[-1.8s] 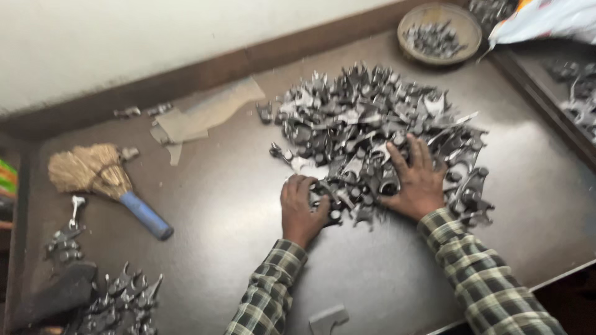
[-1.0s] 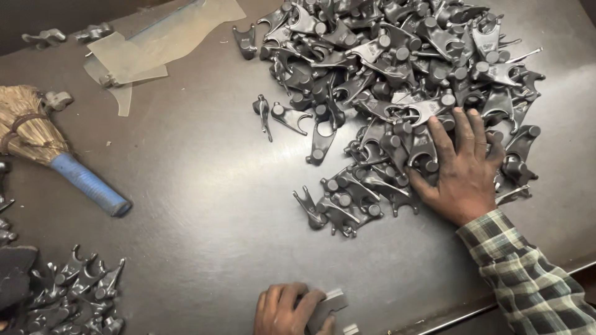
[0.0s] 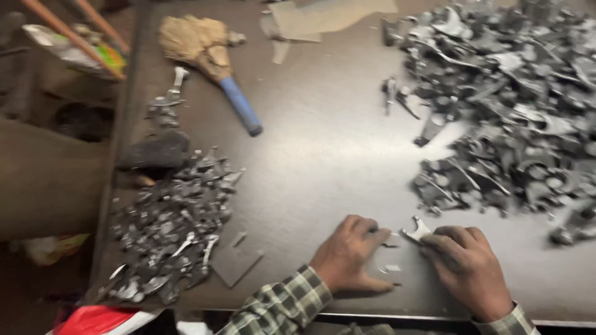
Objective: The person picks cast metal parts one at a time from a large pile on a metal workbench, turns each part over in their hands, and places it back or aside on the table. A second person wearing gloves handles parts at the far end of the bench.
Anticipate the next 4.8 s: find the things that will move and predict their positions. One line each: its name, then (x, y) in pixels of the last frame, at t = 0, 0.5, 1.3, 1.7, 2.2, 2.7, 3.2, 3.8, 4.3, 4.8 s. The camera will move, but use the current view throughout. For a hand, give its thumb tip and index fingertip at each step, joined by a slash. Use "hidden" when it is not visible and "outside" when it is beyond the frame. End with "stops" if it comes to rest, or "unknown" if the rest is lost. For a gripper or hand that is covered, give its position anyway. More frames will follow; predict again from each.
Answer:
flat metal gauge with rounded notch: (382, 262) (385, 259) (386, 253) (388, 254) (383, 251) (390, 243) stops
cast metal fork: (421, 233) (406, 259) hidden hidden hidden hidden hidden hidden hidden hidden
cast metal fork: hidden hidden hidden (422, 190) (443, 261) (409, 247) hidden hidden hidden hidden
cast metal fork: hidden hidden hidden hidden hidden hidden (473, 208) (442, 251) (415, 248) hidden
left hand: (387, 290)/(384, 232) (383, 291)/(379, 230) (385, 284)/(383, 227) (380, 279)/(387, 228) (371, 277)/(376, 221) (382, 272)/(386, 216) (386, 271)/(385, 218) (388, 273)/(389, 218) (383, 273)/(389, 218) (379, 259)/(391, 213)
right hand: (426, 249)/(423, 233) (424, 276)/(425, 255) (432, 212)/(442, 196) (418, 205)/(424, 190) (448, 269)/(450, 244) (426, 260)/(430, 240) (468, 223)/(479, 205) (461, 267)/(455, 236) (443, 278)/(430, 239) outside

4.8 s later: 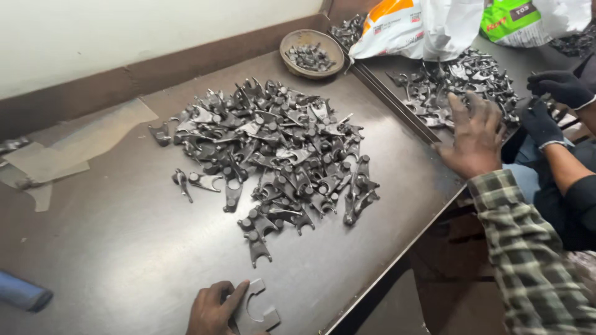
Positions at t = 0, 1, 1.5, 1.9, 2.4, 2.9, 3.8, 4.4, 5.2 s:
cast metal fork: (258, 249) (291, 278) (286, 288) (280, 294) hidden hidden hidden hidden hidden
cast metal fork: (301, 219) (301, 219) (301, 219) (301, 219) (304, 214) (306, 259) (307, 275) hidden hidden
cast metal fork: hidden hidden hidden hidden hidden hidden hidden (292, 220) (307, 270)
left hand: (264, 323)/(251, 274) outside/(254, 279) outside/(254, 280) (274, 332)/(257, 279) (273, 330)/(257, 279) (275, 329)/(259, 278) outside/(252, 279) (270, 331)/(251, 278) (274, 328)/(255, 277)
right hand: (419, 152)/(421, 130) (308, 280)/(305, 264) (305, 292)/(296, 275) (300, 288)/(291, 274) (305, 220)/(311, 214) (320, 257)/(308, 241) (332, 263)/(316, 254) (290, 220)/(287, 205) (316, 264)/(308, 244)

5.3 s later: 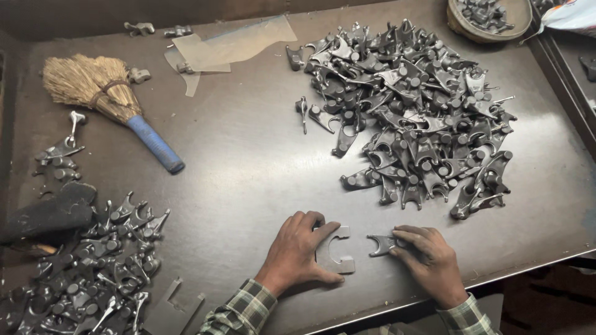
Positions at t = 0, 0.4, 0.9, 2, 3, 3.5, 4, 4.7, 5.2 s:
cast metal fork: (385, 245) (360, 249) hidden hidden hidden hidden hidden hidden hidden
cast metal fork: (390, 191) (390, 191) (392, 193) (372, 246) (374, 248) (366, 250) hidden hidden hidden
cast metal fork: (357, 181) (357, 181) (357, 181) (357, 181) (357, 181) (357, 181) (357, 181) (350, 198) (393, 233)
right hand: (393, 249)/(395, 228) (373, 259)/(371, 240) (387, 210)/(401, 200) (382, 253)/(379, 232) (395, 253)/(386, 229) (387, 257)/(377, 236) (494, 210)/(487, 197) (350, 206)/(353, 191) (393, 248)/(398, 224)

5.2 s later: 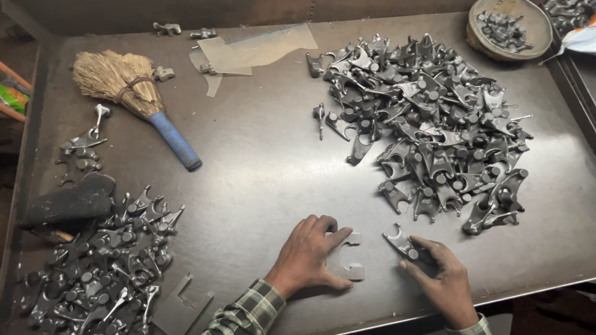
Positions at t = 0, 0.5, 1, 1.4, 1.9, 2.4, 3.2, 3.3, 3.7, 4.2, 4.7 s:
cast metal fork: (402, 244) (373, 254) (370, 255) hidden hidden hidden hidden hidden hidden hidden hidden
cast metal fork: (394, 195) (394, 195) (394, 195) (390, 187) (402, 256) (382, 257) hidden hidden hidden hidden hidden
cast metal fork: (426, 205) (426, 205) (426, 205) (426, 205) (426, 205) (426, 205) (434, 214) (430, 213) (412, 246) (378, 257) (380, 262)
left hand: (348, 286)/(347, 231) (346, 287)/(345, 231) (347, 285)/(349, 233) (345, 283)/(348, 233) (347, 283)/(349, 233) (346, 282)/(348, 233) (345, 282)/(346, 233) (345, 282)/(346, 234) (344, 281)/(347, 233) (345, 284)/(346, 234) (336, 282)/(338, 232)
right hand: (400, 259)/(407, 236) (384, 269)/(385, 250) (382, 255)/(380, 237) (402, 216)/(382, 197) (407, 253)/(406, 229) (394, 269)/(390, 249) (443, 228)/(427, 202) (449, 230)/(424, 206) (440, 252)/(419, 227) (399, 272)/(379, 245) (413, 274)/(393, 243)

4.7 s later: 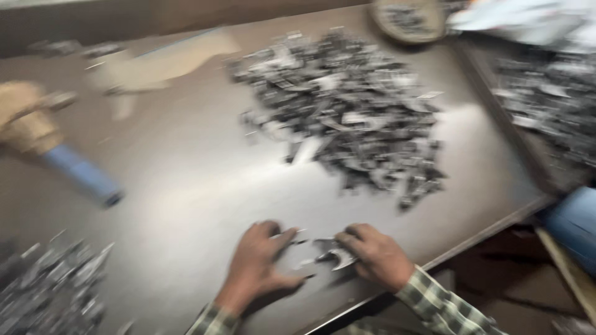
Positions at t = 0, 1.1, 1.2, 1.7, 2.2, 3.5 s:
cast metal fork: hidden (407, 199) (392, 212) (388, 223) (360, 246) hidden
cast metal fork: hidden hidden (409, 207) (406, 212) (406, 212) (373, 232)
right hand: (368, 255)/(345, 230) (396, 208)/(403, 201) (387, 224)/(390, 216) (388, 241)/(394, 227) (363, 252)/(368, 232) (380, 231)/(383, 212)

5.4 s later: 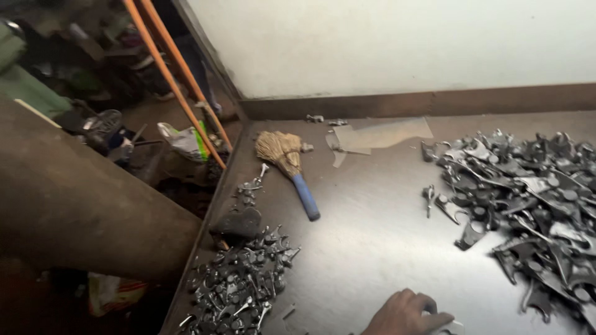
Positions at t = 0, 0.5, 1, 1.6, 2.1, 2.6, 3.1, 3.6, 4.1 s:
flat metal gauge with rounded notch: (447, 329) (439, 328) (431, 328) outside outside outside outside stops
left hand: (442, 326)/(448, 318) (437, 321)/(448, 309) (438, 317)/(449, 304) outside/(450, 317) outside/(434, 328) outside/(444, 332) outside/(447, 334) outside/(449, 334) outside

